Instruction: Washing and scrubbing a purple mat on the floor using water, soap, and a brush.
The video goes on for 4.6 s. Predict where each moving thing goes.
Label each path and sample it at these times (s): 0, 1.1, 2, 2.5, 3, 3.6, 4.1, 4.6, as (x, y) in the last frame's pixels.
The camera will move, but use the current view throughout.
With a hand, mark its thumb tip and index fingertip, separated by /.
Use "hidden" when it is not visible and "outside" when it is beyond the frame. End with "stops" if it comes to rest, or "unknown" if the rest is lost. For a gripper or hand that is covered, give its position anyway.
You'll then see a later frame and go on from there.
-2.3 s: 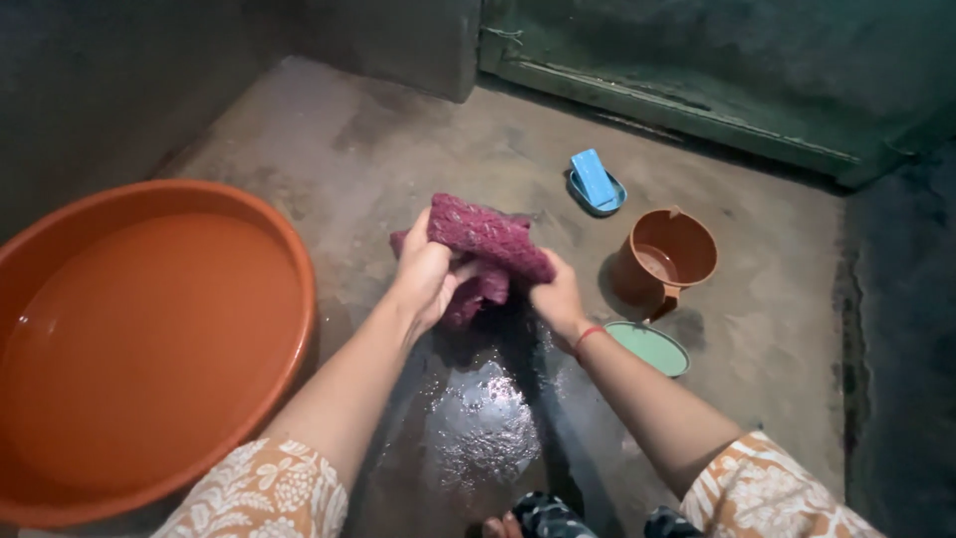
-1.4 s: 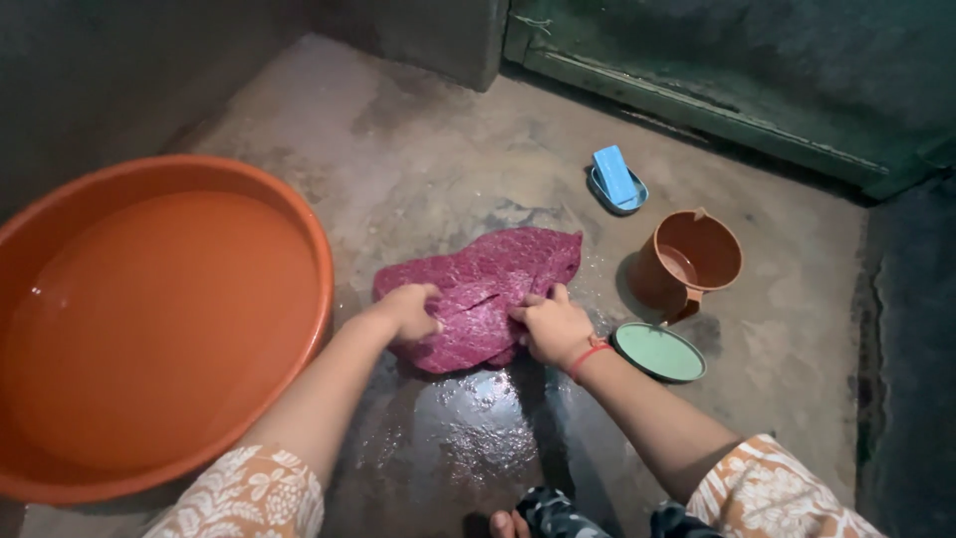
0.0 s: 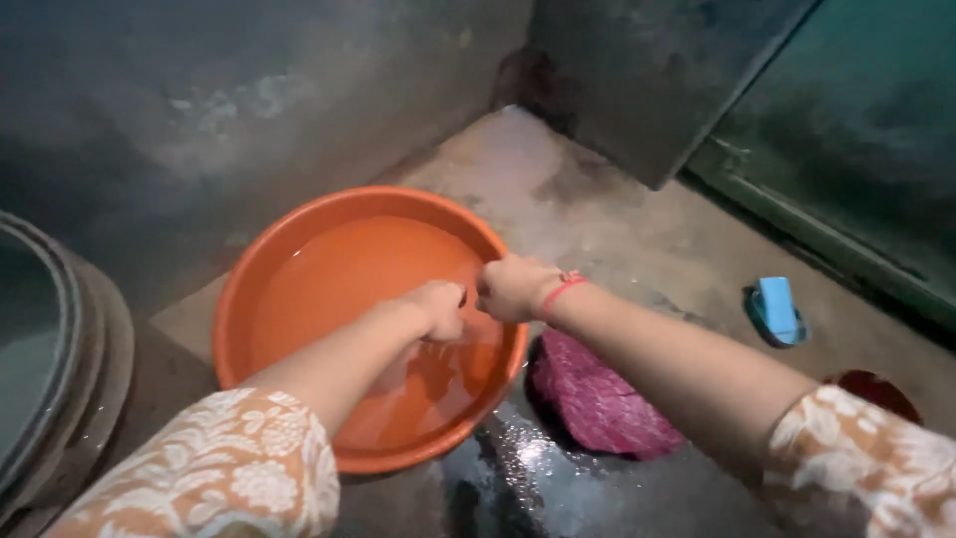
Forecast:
left hand: (468, 336)/(457, 304) (430, 296)/(431, 297) (636, 286)/(644, 296) (680, 278)/(684, 291) (676, 297)/(669, 299) (657, 298)/(659, 303) (585, 281)/(588, 285) (556, 299)/(561, 295)
right hand: (480, 305)/(486, 298) (438, 282)/(433, 286) (655, 294)/(656, 298) (715, 304)/(697, 310) (718, 317)/(694, 316) (707, 315)/(687, 311) (685, 303)/(665, 300) (690, 298)/(669, 299)

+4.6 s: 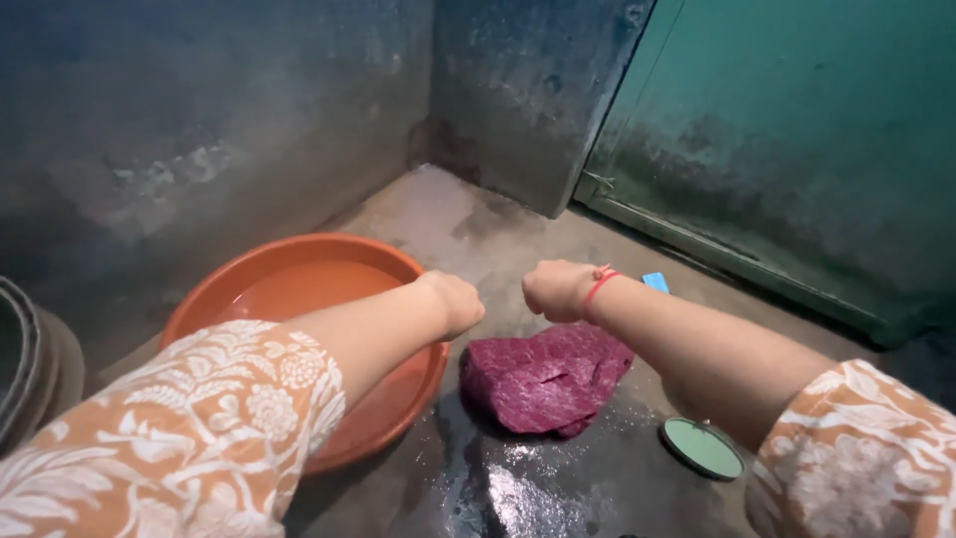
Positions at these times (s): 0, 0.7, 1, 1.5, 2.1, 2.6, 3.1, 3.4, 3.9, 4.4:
purple mat: (547, 377) (547, 377) (547, 377) (547, 377) (536, 377) (557, 359) (547, 329) (520, 325) (553, 315) (542, 319)
left hand: (448, 328)/(455, 325) (482, 343)/(487, 341) (494, 344)/(503, 339) (515, 358)/(527, 348) (522, 361)/(531, 349) (546, 356)/(543, 327) (565, 286)/(553, 294) (533, 270)/(534, 277) (565, 309)/(536, 273) (511, 285)/(515, 281)
right hand: (553, 308)/(540, 313) (567, 336)/(560, 338) (602, 343)/(595, 347) (594, 344)/(589, 350) (558, 383)/(543, 357) (561, 322)/(556, 320) (571, 294)/(577, 274) (559, 320)/(559, 283) (606, 245)/(602, 243) (569, 249)/(556, 260)

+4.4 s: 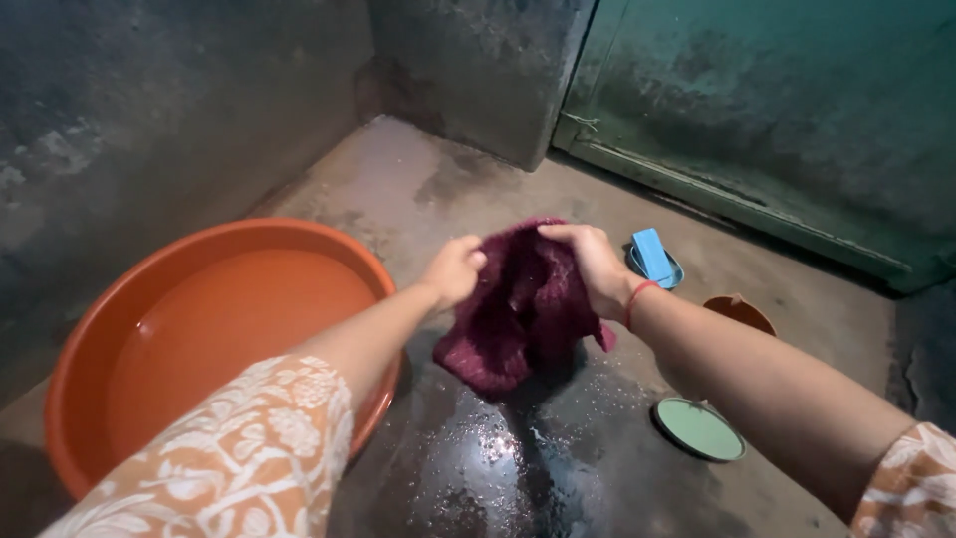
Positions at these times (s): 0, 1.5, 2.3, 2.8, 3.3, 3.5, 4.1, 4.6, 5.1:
purple mat: (520, 309) (502, 336) (501, 339) (500, 345) (501, 347) (507, 343) (496, 347) (501, 345) (510, 351)
left hand: (485, 267)/(489, 262) (508, 224)/(522, 257) (514, 232)/(529, 263) (506, 233)/(514, 265) (509, 241)/(510, 268) (527, 240)/(536, 270) (495, 235)/(501, 266) (500, 249)/(507, 274) (512, 254)/(513, 278)
right hand: (546, 229)/(531, 242) (545, 213)/(514, 242) (547, 216)/(521, 240) (545, 226)/(508, 255) (539, 232)/(513, 262) (564, 225)/(531, 249) (530, 229)/(505, 260) (543, 226)/(515, 262) (553, 229)/(527, 259)

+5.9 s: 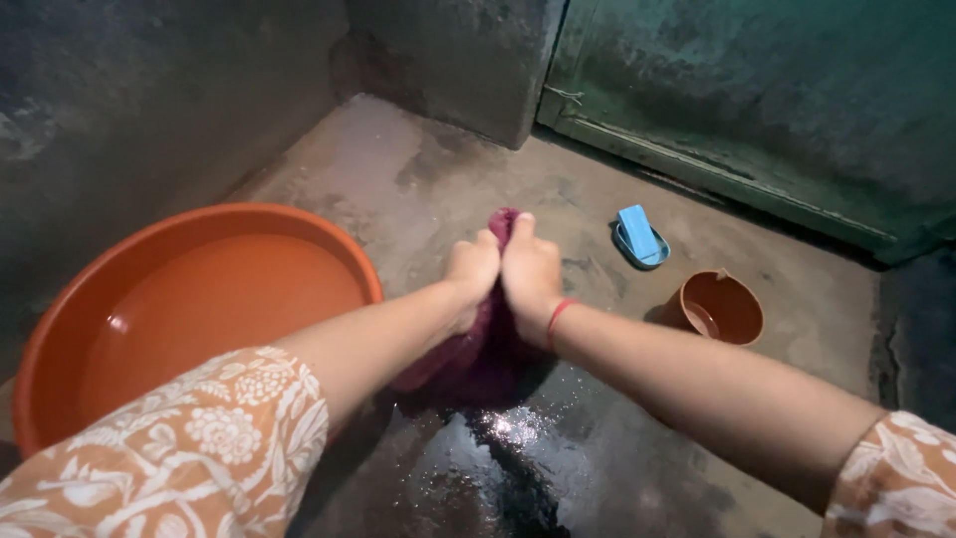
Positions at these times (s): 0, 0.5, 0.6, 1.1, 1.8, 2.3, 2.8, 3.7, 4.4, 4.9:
purple mat: (485, 329) (498, 337) (504, 337) (496, 339) (520, 345) (541, 323) (570, 333) (542, 345) (526, 339) (532, 346)
left hand: (483, 235)/(497, 263) (499, 240)/(507, 266) (509, 239)/(519, 264) (506, 241)/(515, 265) (526, 299)/(510, 292) (509, 260)/(498, 267) (548, 204)/(546, 247) (523, 231)/(539, 260) (511, 217)/(526, 248) (516, 232)/(526, 264)
right hand: (529, 214)/(501, 248) (539, 220)/(512, 254) (552, 219)/(527, 253) (537, 214)/(521, 250) (553, 285)/(544, 269) (586, 244)/(584, 239) (600, 190)/(564, 242) (566, 225)/(536, 260) (548, 215)/(525, 254) (553, 227)/(531, 264)

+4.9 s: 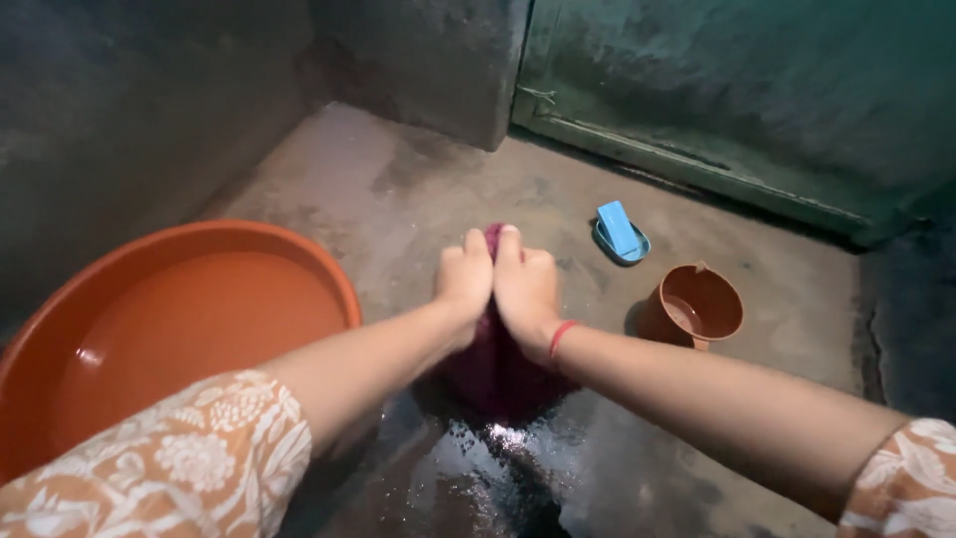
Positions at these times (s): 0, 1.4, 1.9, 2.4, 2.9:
purple mat: (497, 347) (496, 343) (523, 292) (520, 301) (519, 329)
left hand: (476, 234)/(490, 265) (427, 339)/(425, 312) (444, 208)/(460, 190) (435, 237)/(460, 220) (440, 277)/(461, 254)
right hand: (509, 227)/(492, 265) (529, 300)/(539, 283) (570, 212)/(586, 198) (564, 246)/(580, 234) (554, 270)/(581, 269)

